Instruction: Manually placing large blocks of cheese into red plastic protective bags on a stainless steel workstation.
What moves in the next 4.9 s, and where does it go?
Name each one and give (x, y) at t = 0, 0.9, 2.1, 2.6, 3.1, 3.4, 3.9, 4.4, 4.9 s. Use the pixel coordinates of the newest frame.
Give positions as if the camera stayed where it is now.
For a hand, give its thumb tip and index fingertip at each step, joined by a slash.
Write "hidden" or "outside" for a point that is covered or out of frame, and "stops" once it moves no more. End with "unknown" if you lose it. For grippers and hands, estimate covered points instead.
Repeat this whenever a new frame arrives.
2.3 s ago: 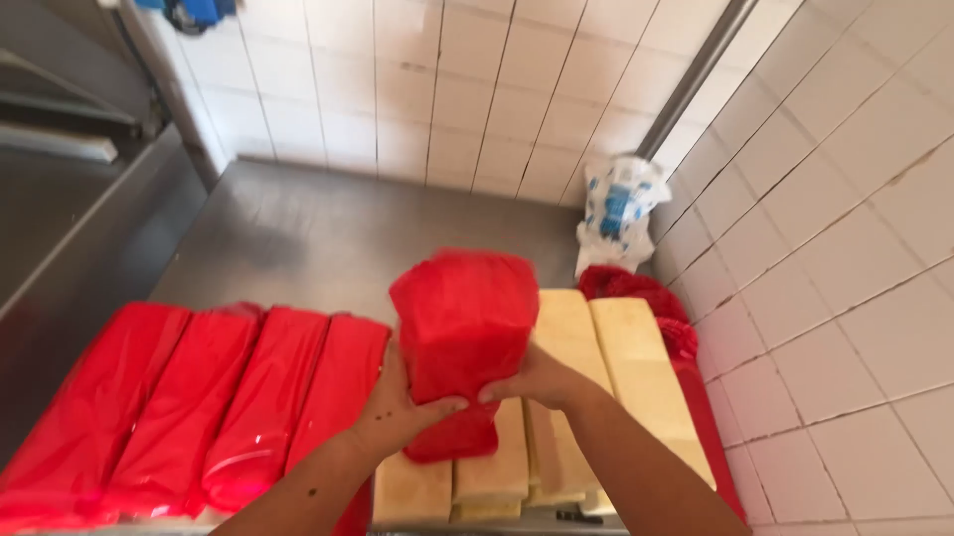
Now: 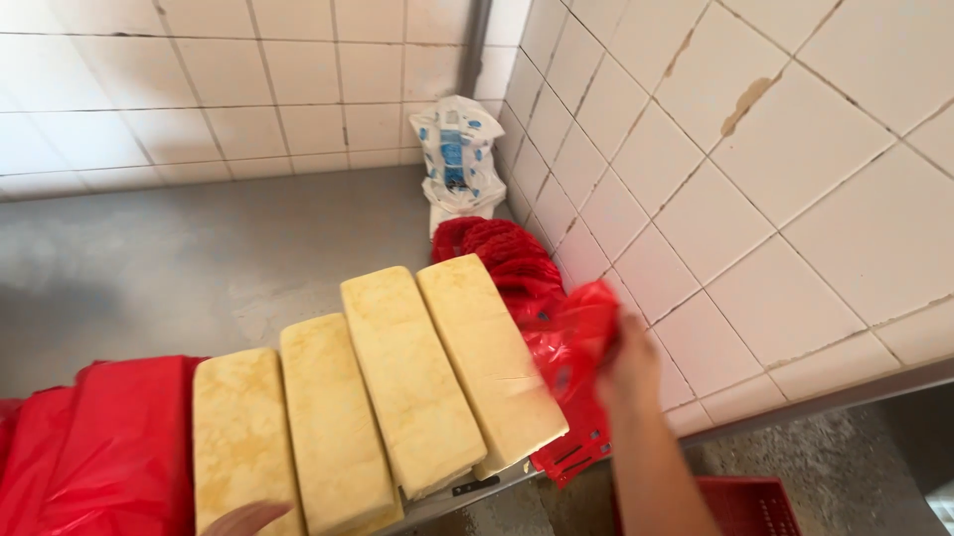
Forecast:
red plastic bag: (574, 342) (356, 496) hidden hidden (121, 499) (138, 482) (128, 461) (186, 440) (90, 343)
pale yellow cheese block: (411, 378) (411, 378) (411, 378) (411, 378) (411, 378) (411, 378) (381, 363) (383, 367) (294, 344)
left hand: (287, 532)/(300, 491) outside unknown
right hand: (613, 313)/(604, 318) outside (332, 419)/(314, 378) (406, 316)/(392, 316) (542, 409)/(534, 394) (516, 513)/(506, 497) (455, 464)/(402, 494) (447, 428)/(436, 393) (386, 386)/(369, 293)

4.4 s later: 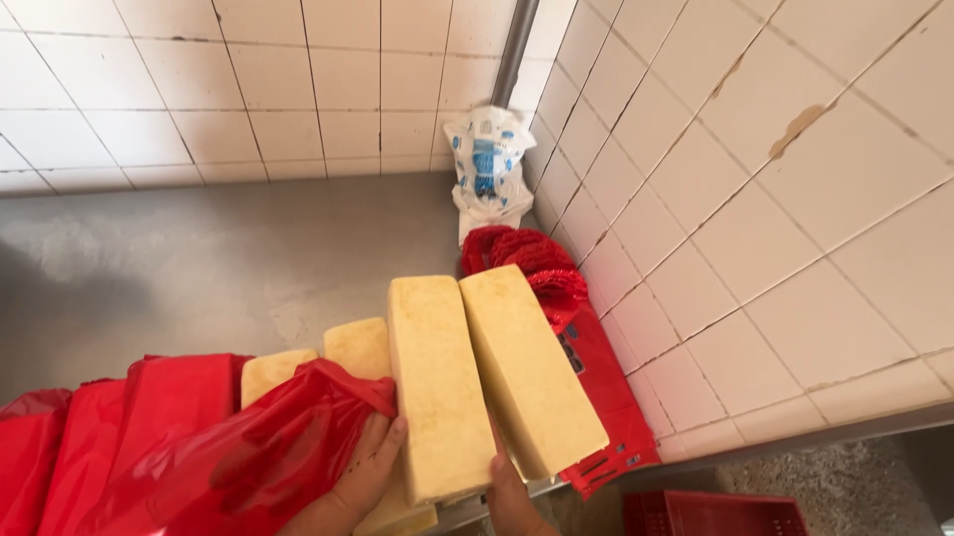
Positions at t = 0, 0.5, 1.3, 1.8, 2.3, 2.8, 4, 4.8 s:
red plastic bag: (253, 454) (193, 365) (151, 300) (148, 293) (132, 303) (150, 353) (157, 336) (165, 304)
pale yellow cheese block: (440, 387) (379, 368) (253, 381) (232, 394) (260, 373) (328, 343) (320, 342) (232, 413)
left hand: (400, 416)/(398, 381) (353, 337)/(328, 302) (146, 333)/(203, 313) (93, 359)/(166, 349) (134, 336)/(189, 311) (256, 275)/(245, 285) (247, 281)/(247, 269) (96, 397)/(155, 357)
right hand: (500, 451)/(484, 413) (485, 423)/(448, 321) outside outside/(470, 529) (452, 535)/(441, 506) (432, 521)/(426, 483) (403, 458)/(411, 395) outside/(462, 516)

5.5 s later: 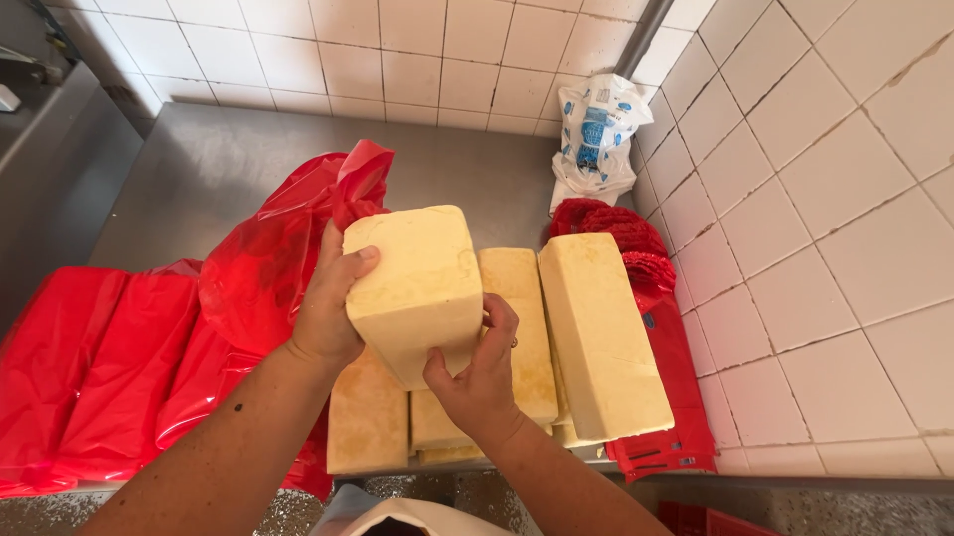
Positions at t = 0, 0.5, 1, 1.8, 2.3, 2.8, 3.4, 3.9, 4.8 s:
red plastic bag: (283, 253) (303, 239) (304, 257) (314, 225) (339, 227) (327, 229) (327, 225) (363, 254) (465, 255)
pale yellow cheese block: (417, 295) (427, 290) (439, 301) (391, 320) (371, 334) (359, 337) (374, 324) (470, 345) (486, 380)
left hand: (376, 254)/(371, 207) (390, 249)/(382, 203) (407, 260)/(397, 214) (334, 297)/(313, 256) (293, 306)/(317, 291) (297, 323)/(306, 257) (310, 307)/(319, 243) (445, 343)/(447, 252) (469, 375)/(502, 296)
right hand: (438, 356)/(480, 298) (448, 358)/(487, 298) (492, 324)/(479, 292) (528, 506)/(558, 507) (483, 376)/(478, 350) (456, 337)/(457, 335) (548, 483)/(534, 478) unknown

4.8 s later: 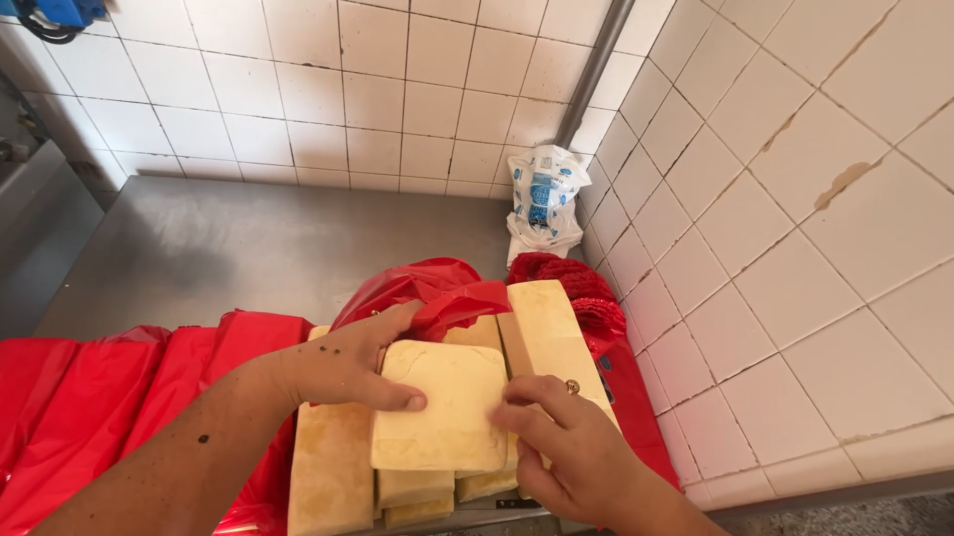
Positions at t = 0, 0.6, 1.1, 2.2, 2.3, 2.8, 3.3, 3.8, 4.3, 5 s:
red plastic bag: (417, 293) (437, 301) (452, 312) (431, 309) (429, 314) (415, 334) (336, 341) (28, 414) (166, 389) hidden
left hand: (423, 399)/(453, 330) (433, 423)/(452, 346) (408, 372)/(394, 341) (359, 429)/(362, 421) (351, 441)/(363, 430) (403, 370)/(386, 298) (363, 417)/(340, 335) (66, 475)/(70, 435) (184, 440)/(139, 393) (361, 451)/(355, 413)
right hand: (523, 438)/(495, 406) (488, 326)/(510, 254) (500, 350)/(527, 343) (471, 407)/(467, 415) (465, 425)/(457, 426) (413, 391)/(423, 332) (371, 460)/(364, 397) (51, 487)/(85, 466) unknown

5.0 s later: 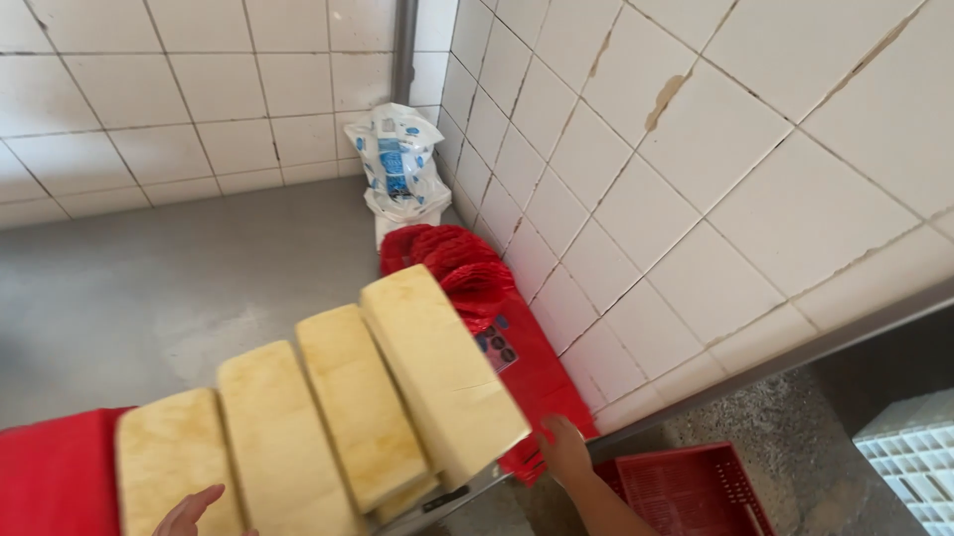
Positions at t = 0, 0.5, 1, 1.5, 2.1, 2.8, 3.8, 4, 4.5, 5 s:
red plastic bag: hidden (516, 379) (504, 448) (517, 496) (490, 508) (243, 490) (242, 352) (235, 323) (231, 391) (259, 385)
pale yellow cheese block: (444, 372) (444, 372) (444, 372) (444, 372) (444, 372) (440, 362) (405, 337) (370, 345) (391, 341) (402, 346)
left hand: (236, 525)/(217, 485) outside/(278, 521) (499, 530)/(485, 460) (495, 534)/(487, 485) (431, 485)/(424, 466) (354, 472)/(349, 496) (354, 321)/(351, 313) (341, 316)/(307, 272) (377, 299)/(347, 281) (399, 305)/(365, 293)
right hand: (537, 435)/(539, 421) (529, 410)/(524, 410) (523, 418)/(526, 410) outside/(516, 462) (553, 525)/(565, 520) (513, 387)/(489, 412) (476, 295)/(439, 260) (422, 297)/(393, 255) (429, 367)/(415, 315) (459, 357)/(434, 321)

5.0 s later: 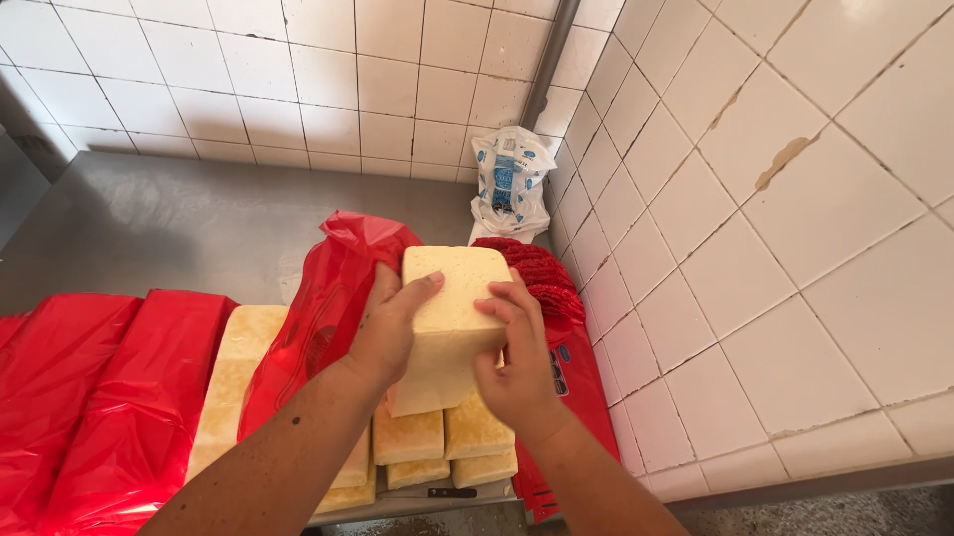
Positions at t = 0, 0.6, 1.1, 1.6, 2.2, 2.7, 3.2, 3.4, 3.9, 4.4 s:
red plastic bag: (325, 305) (302, 319) (291, 275) (305, 273) (391, 278) (358, 286) (346, 323) (354, 301) (348, 320) (351, 323)
pale yellow cheese block: (447, 323) (433, 335) (377, 332) (400, 335) (484, 386) (436, 336) (437, 336) (441, 337) (458, 343) (463, 345)
left hand: (452, 279)/(431, 265) (416, 302)/(400, 271) (330, 298)/(326, 259) (397, 305)/(345, 274) (524, 397)/(499, 328) (436, 320)/(434, 299) (392, 355)/(405, 317) (423, 360)/(433, 302) (400, 363)/(417, 320) (417, 387)/(421, 328)
right hand: (493, 349)/(478, 306) (499, 357)/(461, 336) (526, 518)/outside (537, 522)/(519, 509) (506, 307)/(510, 230) (464, 314)/(456, 267) (479, 308)/(470, 263) (478, 311)/(475, 265) (495, 313)/(495, 270) (499, 316)/(499, 271)

